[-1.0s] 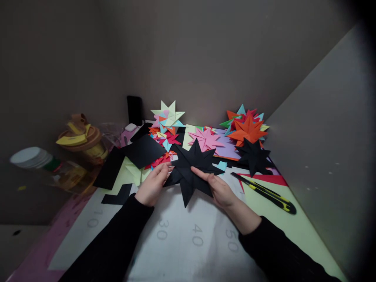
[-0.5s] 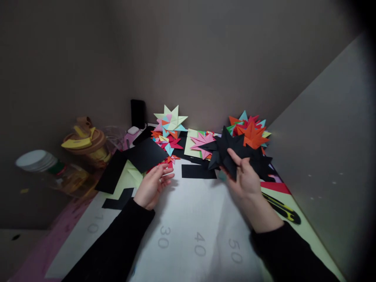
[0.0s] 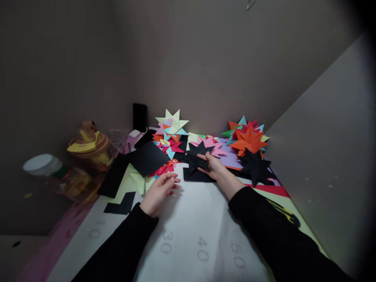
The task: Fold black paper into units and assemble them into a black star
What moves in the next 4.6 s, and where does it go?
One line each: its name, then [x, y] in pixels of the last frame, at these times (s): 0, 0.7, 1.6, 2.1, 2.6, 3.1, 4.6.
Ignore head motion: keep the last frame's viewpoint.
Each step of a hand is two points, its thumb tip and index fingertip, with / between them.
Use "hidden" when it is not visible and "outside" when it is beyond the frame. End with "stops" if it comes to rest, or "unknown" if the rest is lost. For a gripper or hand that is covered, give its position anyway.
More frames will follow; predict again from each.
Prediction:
black square paper sheet: [148, 158] [150, 156] [198, 198] [193, 202] [194, 198] stops
left hand: [175, 177]/[177, 176] [147, 176]/[153, 163] [184, 218]/[198, 213] [181, 222]/[197, 210] [179, 202]/[176, 205] [174, 205]/[181, 202] [176, 201]/[169, 208]
right hand: [207, 152]/[198, 154] [229, 161]/[220, 166] [219, 211]/[202, 204] [214, 214]/[203, 209] [210, 202]/[212, 196] [215, 202]/[211, 197] [210, 202]/[214, 210]

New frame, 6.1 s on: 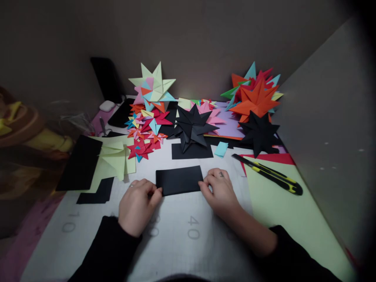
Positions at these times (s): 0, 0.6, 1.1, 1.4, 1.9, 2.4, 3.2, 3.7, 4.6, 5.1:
left hand: [159, 189]/[155, 198] [159, 189]/[155, 199] [158, 189]/[153, 199] [157, 189]/[157, 187] [162, 191]/[172, 175] [165, 192]/[180, 183] [148, 212]/[152, 208] [156, 194]/[163, 190] [172, 181]/[173, 177] [153, 186]/[163, 174]
right hand: [202, 182]/[205, 189] [204, 183]/[199, 171] [204, 184]/[197, 169] [203, 184]/[196, 170] [178, 206]/[170, 187] [203, 208]/[199, 190] [164, 221]/[163, 197] [205, 193]/[202, 185] [215, 187]/[206, 193] [194, 198]/[178, 199]

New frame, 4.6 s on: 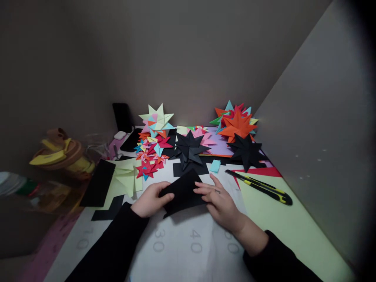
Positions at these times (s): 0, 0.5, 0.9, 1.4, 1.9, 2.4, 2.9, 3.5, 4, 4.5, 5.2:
black square paper sheet: [183, 193] [179, 197] [176, 201] [175, 201] [176, 198] [175, 199] [176, 199] [177, 199] [174, 200] [167, 205] [163, 195]
left hand: [175, 194]/[176, 191] [160, 200]/[167, 189] [168, 231]/[177, 225] [172, 239]/[178, 234] [167, 228]/[182, 217] [172, 234]/[182, 226] [170, 239]/[182, 229] [169, 238]/[180, 229] [170, 240]/[179, 233] [161, 223]/[167, 221] [165, 216]/[163, 221]
right hand: [211, 198]/[203, 202] [195, 211]/[181, 213] [196, 218]/[195, 222] [187, 200]/[190, 207] [185, 199]/[186, 203] [184, 199]/[187, 203] [184, 198]/[186, 202] [198, 220]/[194, 206] [190, 229]/[181, 216] [188, 235]/[179, 211] [189, 234]/[179, 223]

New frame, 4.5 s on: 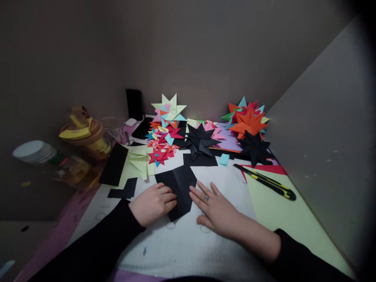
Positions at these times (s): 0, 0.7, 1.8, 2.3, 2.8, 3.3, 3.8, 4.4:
black square paper sheet: [178, 189] [176, 180] [177, 178] [177, 178] [175, 178] [173, 180] [174, 183] [183, 184]
left hand: [174, 204]/[178, 203] [178, 197]/[176, 203] [177, 185]/[173, 191] [176, 185]/[173, 191] [161, 189]/[156, 187] [175, 219]/[173, 199] [155, 210]/[165, 196] [184, 208]/[192, 190]
right hand: [197, 217]/[188, 196] [200, 215]/[190, 206] [200, 214]/[188, 202] [198, 216]/[186, 202] [194, 222]/[183, 202] [194, 224]/[183, 203] [196, 211]/[190, 199] [202, 214]/[191, 205]

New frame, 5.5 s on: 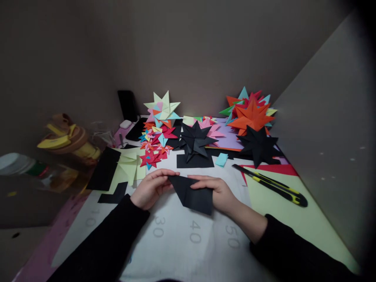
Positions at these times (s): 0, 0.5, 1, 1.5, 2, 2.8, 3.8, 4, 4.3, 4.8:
black square paper sheet: [193, 193] [191, 182] [188, 181] [190, 170] [195, 168] [202, 171] [199, 173] [200, 169] [193, 171] [189, 172]
left hand: [170, 176]/[173, 175] [169, 184]/[174, 183] [170, 184]/[173, 183] [164, 171]/[163, 169] [164, 170]/[158, 158] [185, 191]/[178, 185] [185, 197]/[182, 178] [175, 183]/[175, 171] [176, 182]/[175, 185] [176, 186]/[167, 180]
right hand: [196, 190]/[191, 189] [204, 193]/[201, 177] [204, 181]/[200, 183] [203, 178]/[206, 165] [204, 175]/[207, 167] [195, 183]/[195, 177] [198, 181]/[203, 178] [199, 179]/[203, 181] [195, 184]/[200, 189] [193, 197]/[182, 187]

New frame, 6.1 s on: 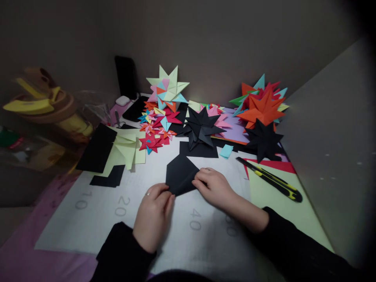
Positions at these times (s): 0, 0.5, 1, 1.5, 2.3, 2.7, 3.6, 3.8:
left hand: [173, 196]/[175, 196] [171, 193]/[171, 199] [171, 192]/[171, 198] [167, 195]/[166, 199] [173, 192]/[171, 197] [171, 190]/[169, 196] [163, 195]/[160, 195] [168, 199]/[179, 192]
right hand: [194, 180]/[198, 186] [194, 175]/[196, 180] stops

